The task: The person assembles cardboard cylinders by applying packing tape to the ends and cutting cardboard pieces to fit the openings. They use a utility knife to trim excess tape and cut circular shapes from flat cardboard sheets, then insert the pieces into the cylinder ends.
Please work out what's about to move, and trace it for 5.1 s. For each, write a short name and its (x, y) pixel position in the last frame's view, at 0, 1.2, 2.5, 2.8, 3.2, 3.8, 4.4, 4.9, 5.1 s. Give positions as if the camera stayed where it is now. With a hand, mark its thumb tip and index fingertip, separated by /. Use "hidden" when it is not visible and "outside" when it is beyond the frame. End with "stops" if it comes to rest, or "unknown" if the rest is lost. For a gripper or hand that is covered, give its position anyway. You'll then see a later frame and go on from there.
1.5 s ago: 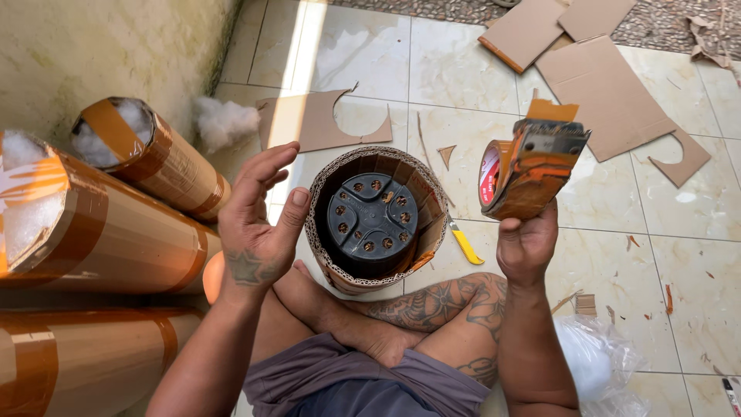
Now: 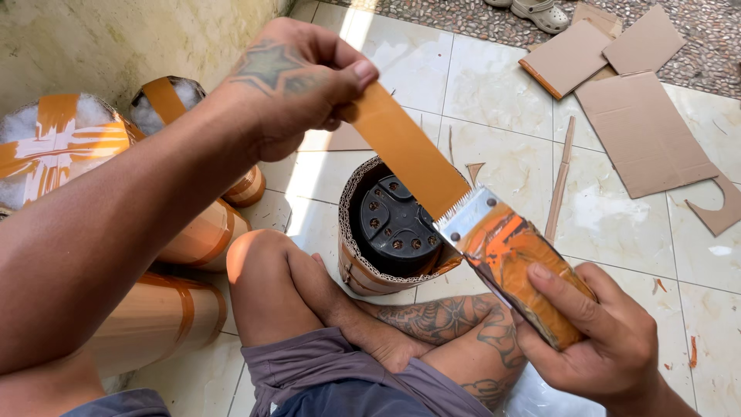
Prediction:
orange tape dispenser: (509, 261) (492, 291) (485, 285) (490, 305) (520, 341) (466, 303) (483, 316) (485, 287) (484, 255)
cardboard cylinder with black pot inside: (394, 229) (394, 229) (412, 222) (417, 222) (416, 221) (413, 214) (409, 216) (405, 218) (407, 227)
left hand: (376, 66)/(372, 81) (355, 173)/(351, 172) (376, 318)/(403, 189) (399, 304)/(441, 207) (391, 304)/(432, 209) (421, 307)/(462, 268) (410, 306)/(449, 264) (418, 294)/(445, 260) (408, 301)/(436, 266)
right hand: (525, 307)/(537, 259) (503, 330)/(519, 294) (492, 320)/(511, 285) (512, 358)/(523, 310) (542, 388)/(553, 347) (458, 328)/(484, 310) (502, 372)/(491, 316) (491, 310)/(478, 272) (486, 277)/(481, 241)

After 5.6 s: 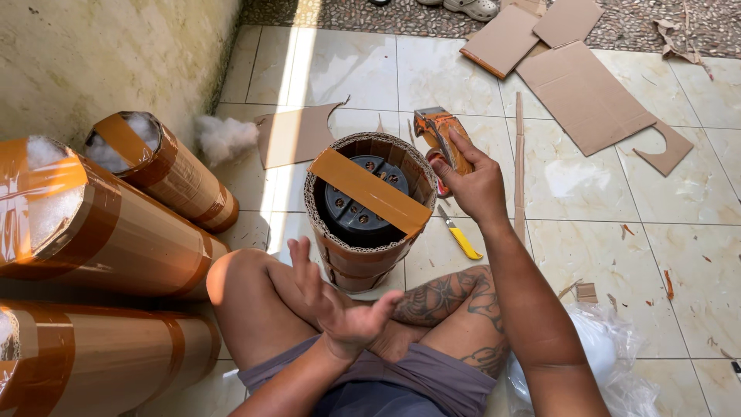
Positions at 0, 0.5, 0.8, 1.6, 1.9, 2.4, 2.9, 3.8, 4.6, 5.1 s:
orange tape dispenser: (441, 141) (454, 173) (477, 212) (501, 246) (498, 205) (445, 215) (502, 260) (491, 264) (485, 262) (502, 278)
cardboard cylinder with black pot inside: (368, 208) (374, 195) (384, 196) (385, 205) (385, 205) (385, 205) (385, 205) (384, 210) (388, 195) (385, 199)
left hand: (402, 295)/(316, 251) (366, 282)/(299, 160) (377, 281)/(323, 159) (431, 260)/(430, 183) (457, 163)/(459, 147) (380, 148)/(378, 160) (302, 138)/(301, 147) (323, 168)/(307, 150) (411, 275)/(421, 187) (406, 275)/(412, 193)
right hand: (431, 164)/(449, 133) (445, 209)/(457, 178) (451, 245)/(471, 215) (493, 276)/(520, 266) (485, 247)/(511, 232) (468, 267)/(469, 228) (534, 300)/(521, 258) (506, 296)/(513, 270) (501, 291)/(504, 265) (531, 310)/(529, 275)

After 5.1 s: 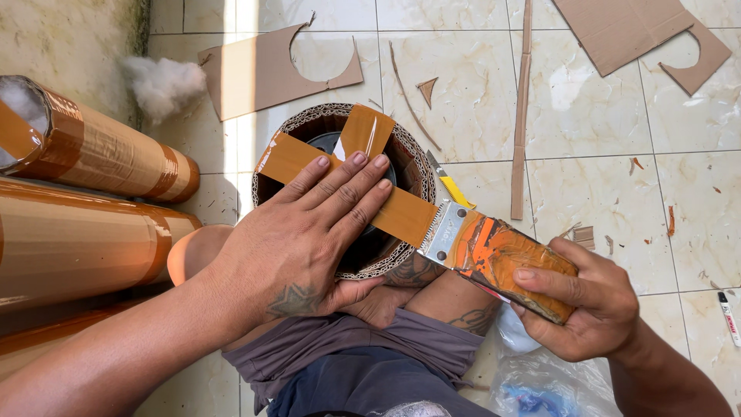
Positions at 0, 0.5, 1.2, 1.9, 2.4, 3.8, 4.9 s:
orange tape dispenser: (496, 255) (459, 248) (471, 244) (493, 166) (495, 177) stops
cardboard cylinder with black pot inside: (344, 191) (345, 181) (337, 182) (348, 187) (351, 183) (371, 123) (313, 168)
left hand: (377, 283)/(380, 178) (385, 282)/(434, 218) (384, 273)/(415, 230) (417, 313)/(433, 292) (229, 164)/(273, 94) (316, 211)/(303, 154) (211, 200)/(227, 113)
right hand: (527, 299)/(528, 268) (455, 277)/(474, 264) (503, 283)/(459, 245) (466, 180)/(468, 160) (465, 295)/(519, 157) (359, 235)/(405, 151) (372, 225)/(387, 163)

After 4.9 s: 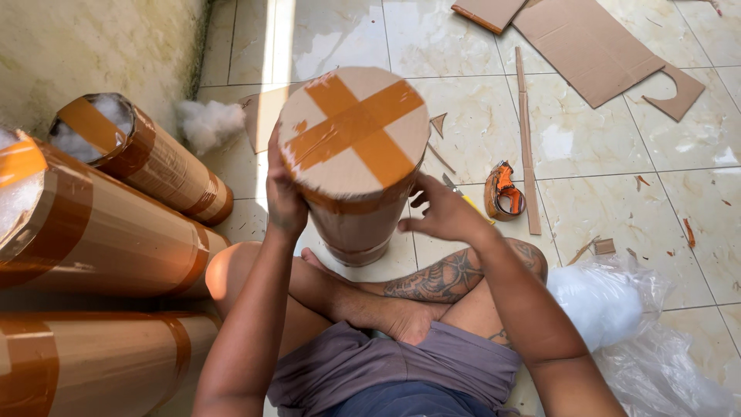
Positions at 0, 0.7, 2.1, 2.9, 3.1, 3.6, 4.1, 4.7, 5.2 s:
cardboard cylinder with black pot inside: (353, 162) (379, 149) (332, 156) stops
left hand: (273, 174)/(283, 116) (320, 235)/(324, 176) (284, 224)/(268, 226) (398, 308)/(379, 293) (397, 309)/(378, 295) (396, 311)/(376, 297) (395, 310)/(378, 296) (459, 357)/(500, 319) (618, 169)/(627, 159)
right hand: (401, 229)/(411, 176) (413, 191)/(406, 168) (435, 215)/(444, 204) (383, 270)/(379, 245) (381, 276)/(377, 252) (381, 277)/(376, 252) (396, 241)/(398, 218) (572, 212)/(593, 215) (581, 234)/(609, 228)

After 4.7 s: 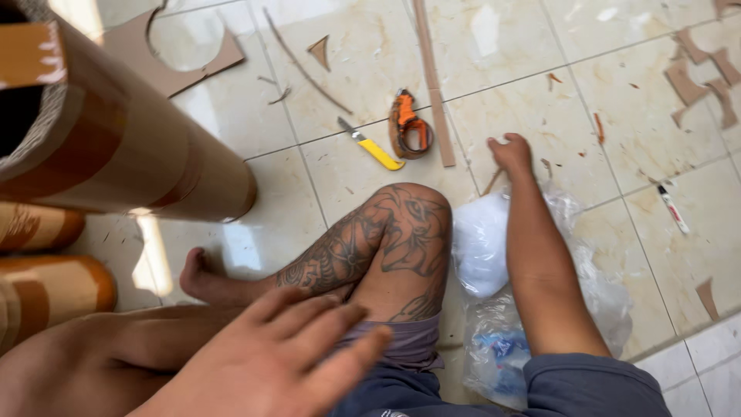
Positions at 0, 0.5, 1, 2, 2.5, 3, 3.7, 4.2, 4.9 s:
cardboard cylinder with black pot inside: (116, 139) (116, 139) (116, 139) (116, 139) (116, 139) (116, 139) (116, 139) (48, 111) (106, 201)
left hand: (321, 387)/(363, 330) (477, 112)/(482, 99) outside (346, 13)/(303, 9) (347, 11)/(302, 9) outside (319, 104)/(316, 99) outside (31, 201)/outside
right hand: (482, 131)/(505, 127) (494, 152)/(521, 138) (501, 140)/(521, 135) unknown

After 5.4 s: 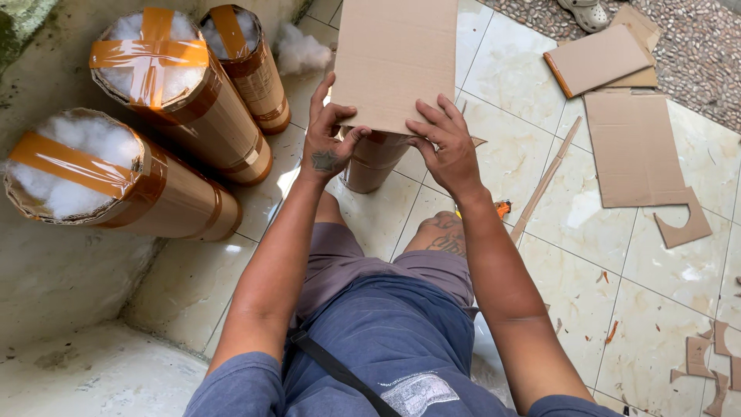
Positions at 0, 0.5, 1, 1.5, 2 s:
rectangular cardboard sheet with red print on one side: (396, 60) (389, 71) stops
left hand: (370, 130)/(352, 114) (366, 124)/(346, 110) (365, 121)/(344, 108) (361, 122)/(342, 111) (387, 141)/(390, 109)

